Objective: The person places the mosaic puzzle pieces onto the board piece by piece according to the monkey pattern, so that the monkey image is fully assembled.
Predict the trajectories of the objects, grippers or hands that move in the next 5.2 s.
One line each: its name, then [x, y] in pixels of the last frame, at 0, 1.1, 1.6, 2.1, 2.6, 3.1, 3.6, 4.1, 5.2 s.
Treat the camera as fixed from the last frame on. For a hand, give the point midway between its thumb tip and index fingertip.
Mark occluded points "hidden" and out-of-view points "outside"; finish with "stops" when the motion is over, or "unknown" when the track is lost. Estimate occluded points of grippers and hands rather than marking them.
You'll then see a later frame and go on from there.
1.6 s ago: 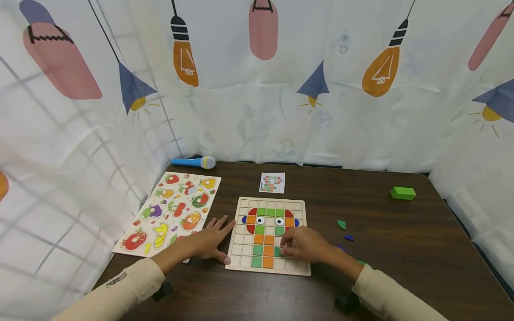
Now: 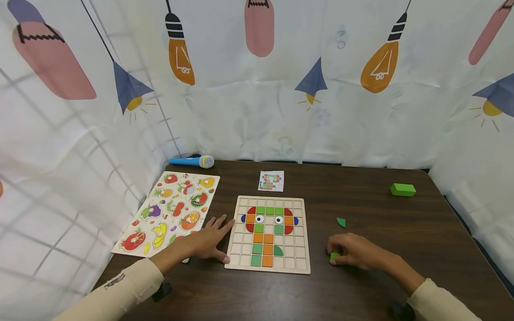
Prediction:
light green square tile: [334, 258] [256, 247] [247, 247] stops
dark green quarter-circle tile: [341, 222] [341, 222] [341, 222] [341, 222] [341, 222] [341, 222] [341, 222] [341, 221] [305, 224]
right hand: [323, 261] [246, 249] [237, 253] [239, 253] [239, 253] [255, 243] [315, 222] [334, 223] [294, 231]

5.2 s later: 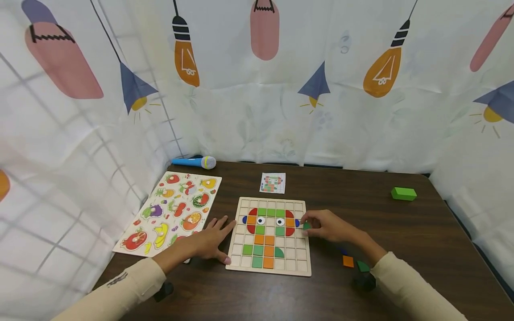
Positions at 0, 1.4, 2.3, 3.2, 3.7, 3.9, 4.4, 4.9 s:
dark green quarter-circle tile: [307, 226] [249, 240] stops
orange square tile: [348, 261] [348, 261] [348, 261] [348, 260] [349, 260] [348, 259] [315, 249] [256, 254]
right hand: [295, 232] [239, 244] [289, 239] [339, 264] [340, 266] [339, 266] [303, 257] [248, 260]

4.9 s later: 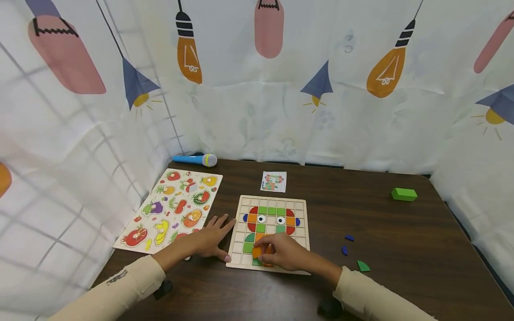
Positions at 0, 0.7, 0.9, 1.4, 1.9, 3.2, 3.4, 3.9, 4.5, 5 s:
orange square tile: [257, 252] [247, 258] stops
dark green quarter-circle tile: [363, 267] [363, 267] [363, 267] [363, 267] hidden [359, 262] [352, 258] [317, 246] [278, 251] [253, 248]
right hand: [248, 258] [237, 264] [237, 264] [239, 264] [296, 257] [347, 269] [338, 267] [303, 255] [265, 259] [242, 254]

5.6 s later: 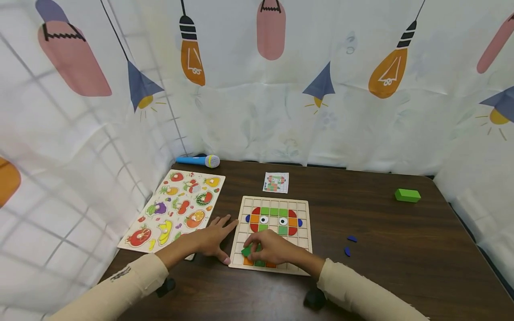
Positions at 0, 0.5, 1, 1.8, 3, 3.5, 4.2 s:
blue semicircle tile: [352, 239] [352, 239] [352, 239] hidden [351, 239] [311, 232] [246, 243]
right hand: [237, 257] [234, 262] [232, 263] [312, 243] [340, 240] [301, 238] [237, 247]

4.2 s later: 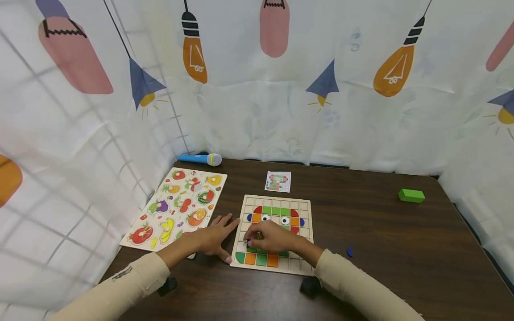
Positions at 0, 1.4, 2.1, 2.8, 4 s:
right hand: [238, 246] [233, 248] [293, 236] [345, 255] [343, 259]

